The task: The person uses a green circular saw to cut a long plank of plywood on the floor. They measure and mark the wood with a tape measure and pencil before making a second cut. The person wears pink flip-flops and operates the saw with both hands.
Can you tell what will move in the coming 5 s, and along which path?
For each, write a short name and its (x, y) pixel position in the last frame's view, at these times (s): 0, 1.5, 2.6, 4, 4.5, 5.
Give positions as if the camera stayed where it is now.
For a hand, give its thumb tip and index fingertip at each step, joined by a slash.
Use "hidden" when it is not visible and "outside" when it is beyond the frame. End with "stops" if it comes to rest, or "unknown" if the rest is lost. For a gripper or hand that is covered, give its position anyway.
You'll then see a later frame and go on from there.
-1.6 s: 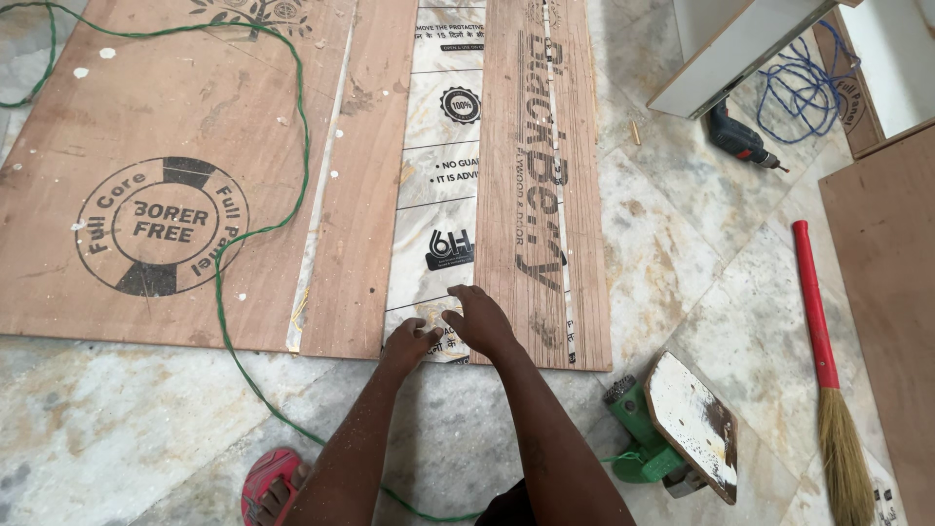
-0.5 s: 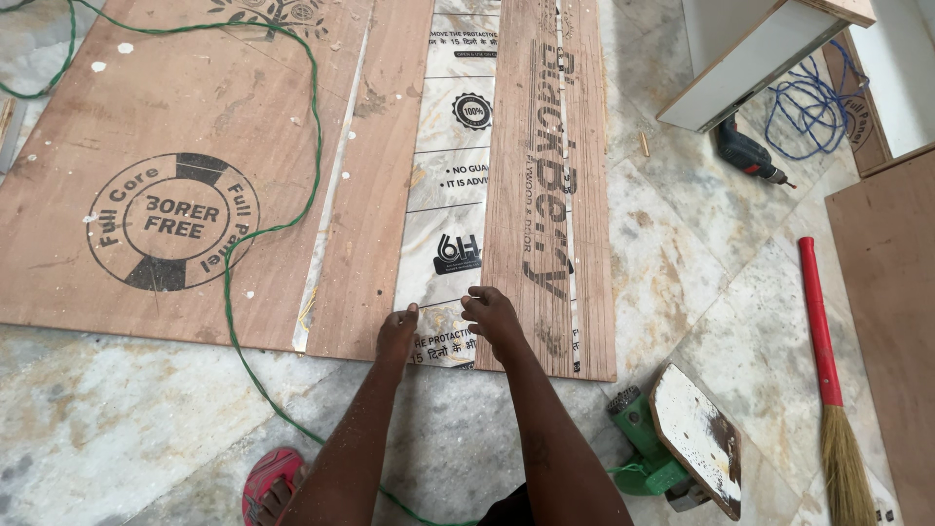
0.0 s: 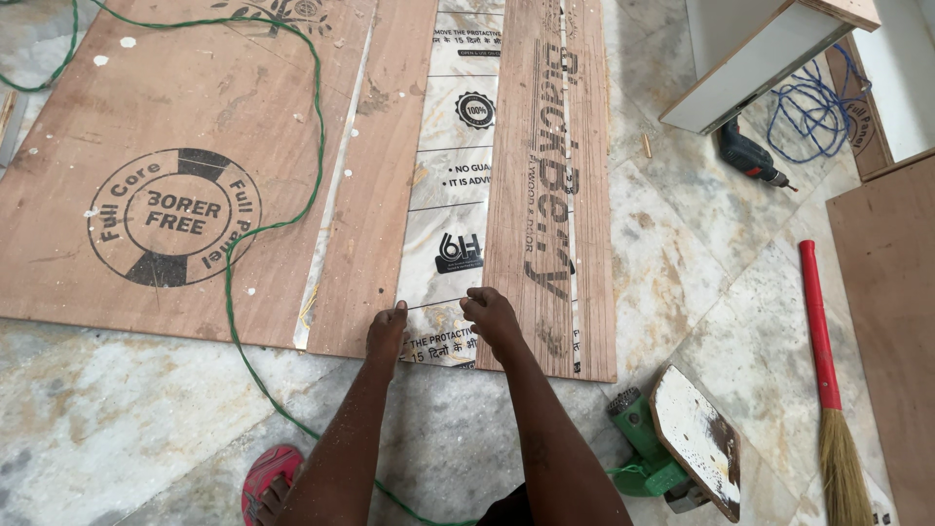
blue and white tape measure: hidden (342, 300) (398, 332) (397, 277) (399, 277) (430, 283)
orange pencil with white end: hidden hidden hidden (473, 125) (456, 190) (518, 266)
left hand: (402, 304)/(403, 316) (362, 290)/(333, 289) (402, 318)/(394, 313) (399, 258)/(391, 263) (402, 258)/(392, 264) (435, 279)/(418, 258)
right hand: (463, 300)/(470, 294) (454, 308)/(456, 305) (443, 318)/(445, 315) (455, 197)/(473, 142) (457, 214)/(460, 213) (504, 283)/(508, 270)

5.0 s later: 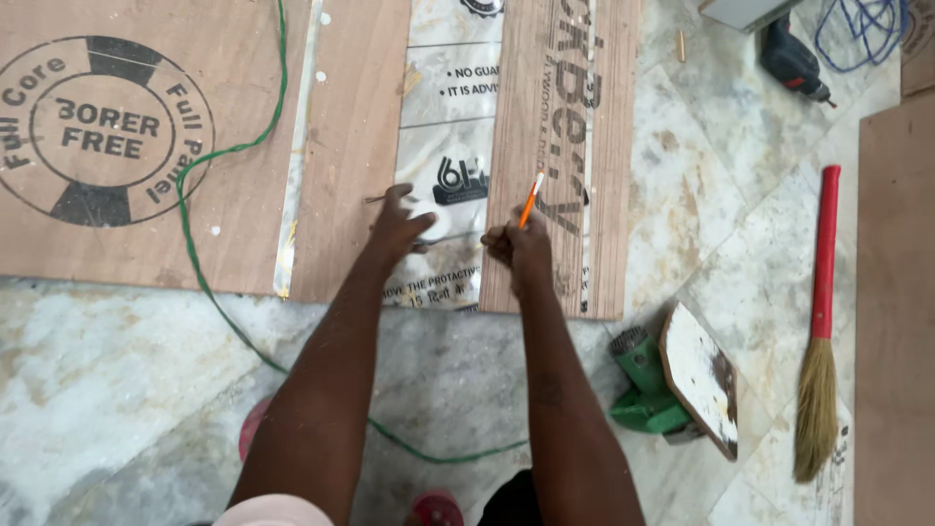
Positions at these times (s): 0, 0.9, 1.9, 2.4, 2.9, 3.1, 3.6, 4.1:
blue and white tape measure: (427, 221) hidden (483, 263) (472, 265) (486, 256) (493, 254) (450, 253) (444, 257)
orange pencil with white end: (530, 203) (473, 216) (504, 239) (504, 251) (515, 232) (531, 225) (570, 235) (556, 257)
left hand: (433, 217)/(410, 189) (497, 255)/(489, 245) (498, 288)/(485, 250) (468, 282)/(474, 254) (491, 278)/(494, 247) (507, 271)/(501, 244) (454, 265)/(453, 250) (447, 251)/(445, 252)
right hand: (513, 223)/(517, 206) (467, 250)/(465, 238) (493, 261)/(494, 259) (488, 270)/(487, 269) (512, 257)/(510, 258) (505, 257)/(515, 252) (550, 240)/(551, 249) (521, 267)/(527, 271)

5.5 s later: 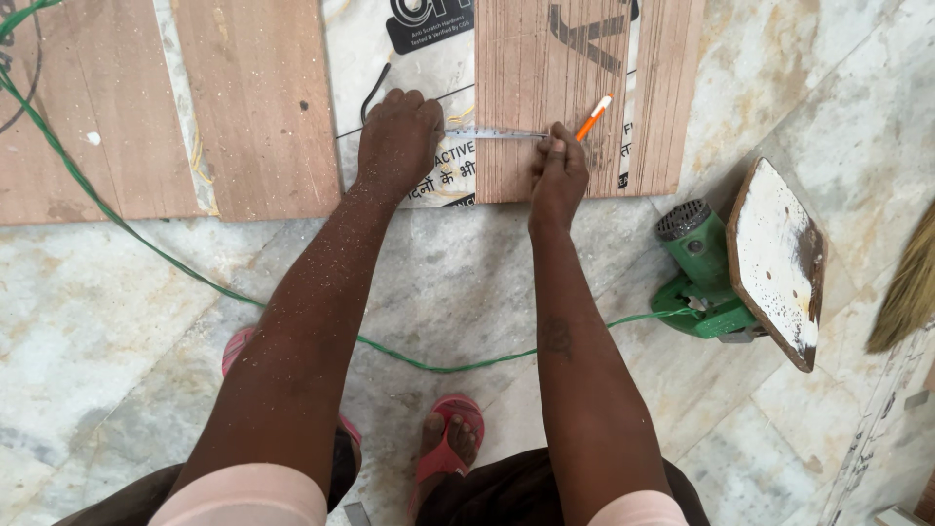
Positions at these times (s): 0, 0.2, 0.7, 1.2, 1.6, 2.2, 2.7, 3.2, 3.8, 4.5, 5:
orange pencil with white end: (592, 120) (599, 116) (614, 98) (566, 144) (541, 160) (544, 152) (548, 156) (544, 155) (540, 155) (529, 153) (501, 149)
right hand: (559, 141)/(559, 120) (581, 148)/(613, 127) (575, 115)/(562, 116) (519, 138)/(519, 139) (494, 140)/(490, 138) (502, 138)/(503, 139) (514, 142)/(509, 141) (509, 143)/(506, 147) (506, 144)/(502, 145) (492, 144)/(496, 142) (465, 147)/(471, 143)

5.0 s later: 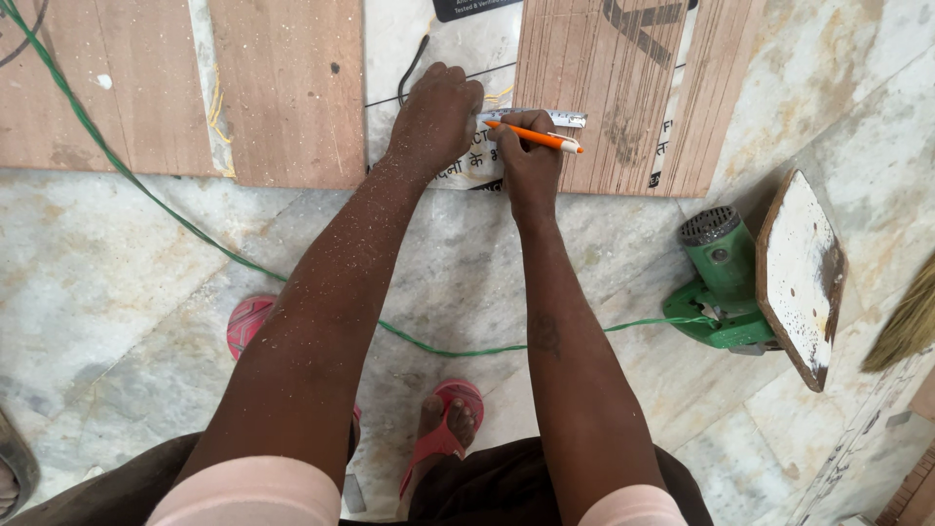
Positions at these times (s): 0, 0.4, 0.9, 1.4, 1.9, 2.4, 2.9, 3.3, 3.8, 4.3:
orange pencil with white end: (536, 136) (533, 136) (531, 137) (532, 134) (535, 135) (533, 135) (534, 133) (533, 136) (587, 148) (624, 158)
right hand: (499, 130)/(506, 126) (495, 127)/(503, 125) (498, 129)/(503, 126) (495, 128)/(502, 127) (495, 128)/(503, 124) (495, 128)/(502, 126) (496, 128)/(503, 124) (496, 129)/(502, 126) (556, 134)/(557, 133) (605, 132)/(613, 113)

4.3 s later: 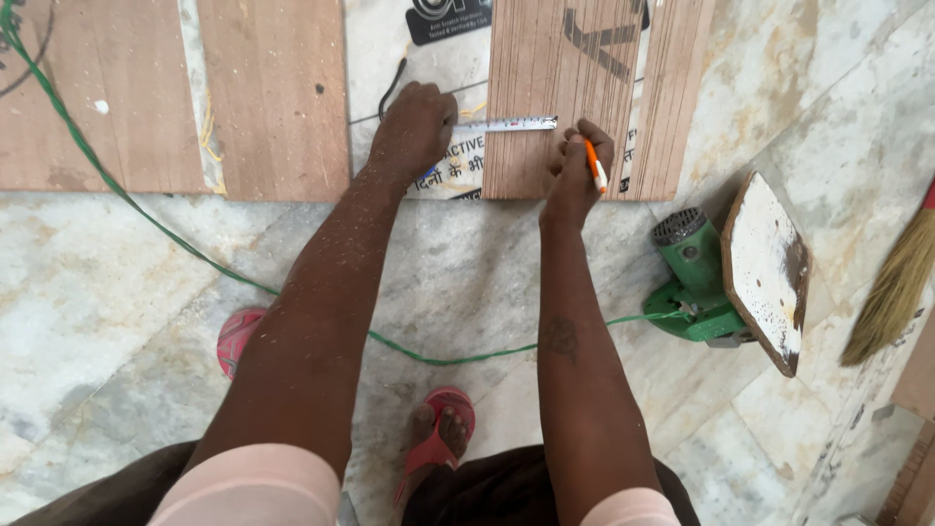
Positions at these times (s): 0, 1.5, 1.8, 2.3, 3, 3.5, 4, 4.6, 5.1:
blue and white tape measure: (443, 129) (428, 131) (434, 127) (435, 129) (419, 137) (163, 111) (67, 108) stops
orange pencil with white end: (593, 162) (521, 152) (525, 153) (525, 154) (594, 132) (477, 92) (345, 147) (519, 190) (454, 162)
long narrow plain plywood strip: (279, 99) (279, 99) (279, 99) (279, 99) (279, 99) (279, 99) (259, 55) (359, 71) (373, 77)
left hand: (446, 127)/(444, 129) (425, 128)/(424, 125) (420, 126)/(424, 115) (426, 125)/(428, 111) (431, 82)/(425, 86) (224, 80)/(169, 36) (226, 97)/(209, 80) (330, 104)/(308, 74) (333, 154)/(314, 129)
right hand: (573, 139)/(580, 121) (496, 135)/(499, 122) (499, 137)/(502, 125) (498, 138)/(504, 125) (567, 102)/(559, 94) (460, 121)/(477, 134) (350, 176)/(353, 168) (493, 210)/(509, 187) (432, 206)/(441, 174)

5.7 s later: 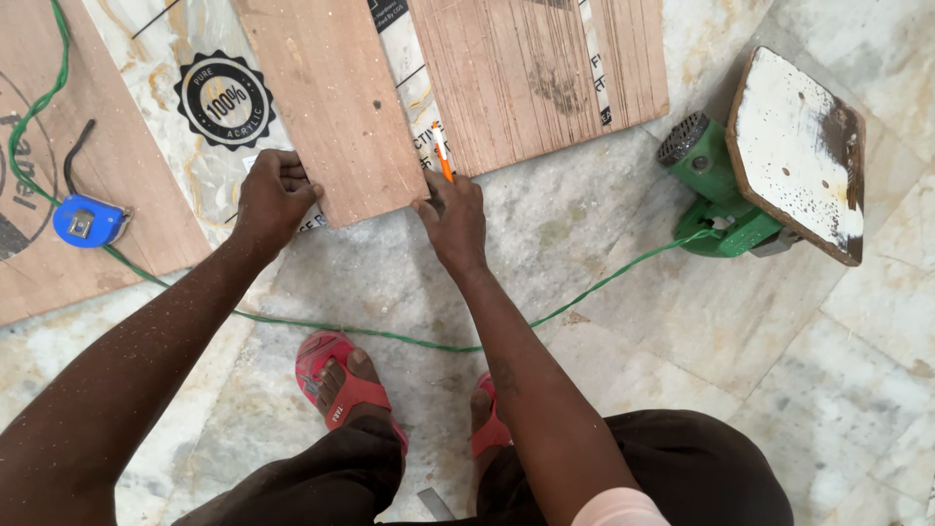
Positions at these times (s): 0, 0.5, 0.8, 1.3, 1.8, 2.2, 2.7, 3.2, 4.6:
orange pencil with white end: (443, 152) (446, 152) (446, 148) (446, 149) (446, 148) (446, 146) (448, 148) (448, 149) (535, 98)
long narrow plain plywood strip: (332, 105) (348, 106) (353, 104) (357, 103) (358, 103) (357, 102) (357, 104) (351, 106) (328, 76)
left hand: (317, 187)/(299, 163) (321, 181)/(305, 165) (318, 178)/(305, 164) (317, 178)/(303, 164) (316, 177)/(304, 163) (316, 177)/(303, 162) (316, 177)/(303, 162) (317, 179)/(301, 163) (362, 203)/(360, 106)
right hand: (418, 202)/(429, 170) (418, 203)/(431, 172) (420, 199)/(431, 172) (418, 200)/(431, 172) (420, 199)/(429, 175) (421, 198)/(431, 174) (421, 198)/(429, 174) (422, 197)/(430, 175) (520, 130)/(533, 98)

